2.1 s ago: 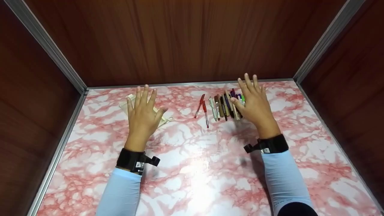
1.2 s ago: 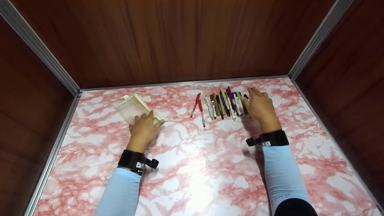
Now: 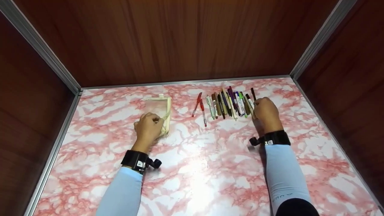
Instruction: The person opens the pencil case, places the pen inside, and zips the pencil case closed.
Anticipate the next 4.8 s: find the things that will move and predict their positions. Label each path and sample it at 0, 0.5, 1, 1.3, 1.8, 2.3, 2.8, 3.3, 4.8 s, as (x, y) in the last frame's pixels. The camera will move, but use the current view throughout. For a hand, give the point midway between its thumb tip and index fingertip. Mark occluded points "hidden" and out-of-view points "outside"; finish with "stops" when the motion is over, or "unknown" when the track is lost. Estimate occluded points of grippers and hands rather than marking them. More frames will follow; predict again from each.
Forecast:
translucent cream zip pencil case: (158, 115) (164, 113) (167, 114) (166, 113) (165, 113) stops
slim black pen: (255, 98) (257, 101) (259, 100) (252, 95) (219, 91) (186, 98) (168, 106) hidden hidden
left hand: (165, 118) (163, 115) (166, 115) (166, 115) (162, 113) stops
right hand: (258, 104) (260, 107) (258, 100) (251, 96) (219, 92) (186, 100) (169, 107) (171, 107) (253, 91)

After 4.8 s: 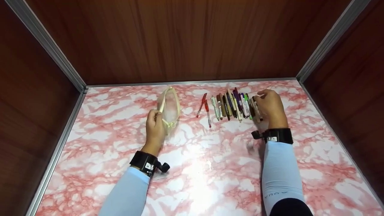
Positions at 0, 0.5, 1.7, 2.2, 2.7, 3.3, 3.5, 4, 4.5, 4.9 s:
white marker with black cap: (258, 108) (258, 108) (259, 106) (252, 99) (234, 96) (202, 97) (190, 99) (172, 107) hidden hidden
right hand: (259, 93) (260, 100) (259, 102) (255, 91) (237, 88) (204, 89) (193, 92) (175, 102) (174, 104) (190, 99)

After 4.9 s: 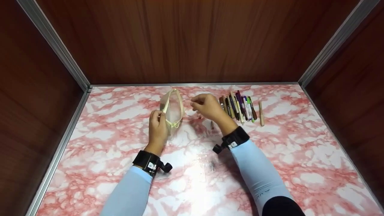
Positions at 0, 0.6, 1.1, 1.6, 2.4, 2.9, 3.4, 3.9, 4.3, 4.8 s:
beige pen: (262, 113) (262, 113) hidden hidden hidden hidden (260, 110) (257, 108) (247, 100) (222, 97)
right hand: (194, 101) (221, 94) (244, 92) (259, 98) (262, 105) (262, 106) (263, 104) (261, 97) (250, 92) (224, 91)

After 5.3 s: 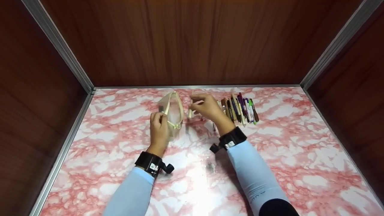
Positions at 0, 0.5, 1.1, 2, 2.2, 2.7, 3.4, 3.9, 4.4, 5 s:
beige pen: (192, 105) (177, 112) hidden hidden hidden hidden hidden hidden hidden hidden
brown pen: (255, 112) (255, 112) (255, 112) (255, 112) (255, 112) (255, 112) (255, 112) (256, 112) (255, 109) (243, 103)
right hand: (193, 100) (180, 107) (196, 106) (250, 94) (257, 97) (260, 103) (256, 110) (256, 110) (258, 103) (247, 95)

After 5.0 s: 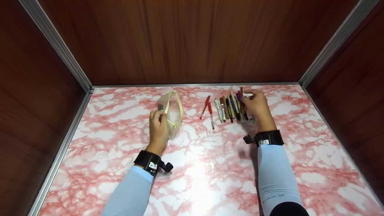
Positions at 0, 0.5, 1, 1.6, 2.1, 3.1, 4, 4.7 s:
brown pen: (242, 101) (218, 99) (184, 103) (172, 112) hidden hidden hidden hidden
right hand: (246, 93) (221, 94) (188, 100) (179, 109) (199, 104) (236, 95) (255, 103) (252, 107)

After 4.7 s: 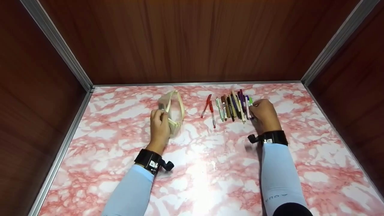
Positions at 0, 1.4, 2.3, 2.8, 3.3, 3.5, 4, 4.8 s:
white pen with green cap: (253, 109) (245, 100) (208, 98) (189, 104) hidden hidden hidden hidden
right hand: (253, 106) (248, 93) (212, 93) (192, 99) unknown

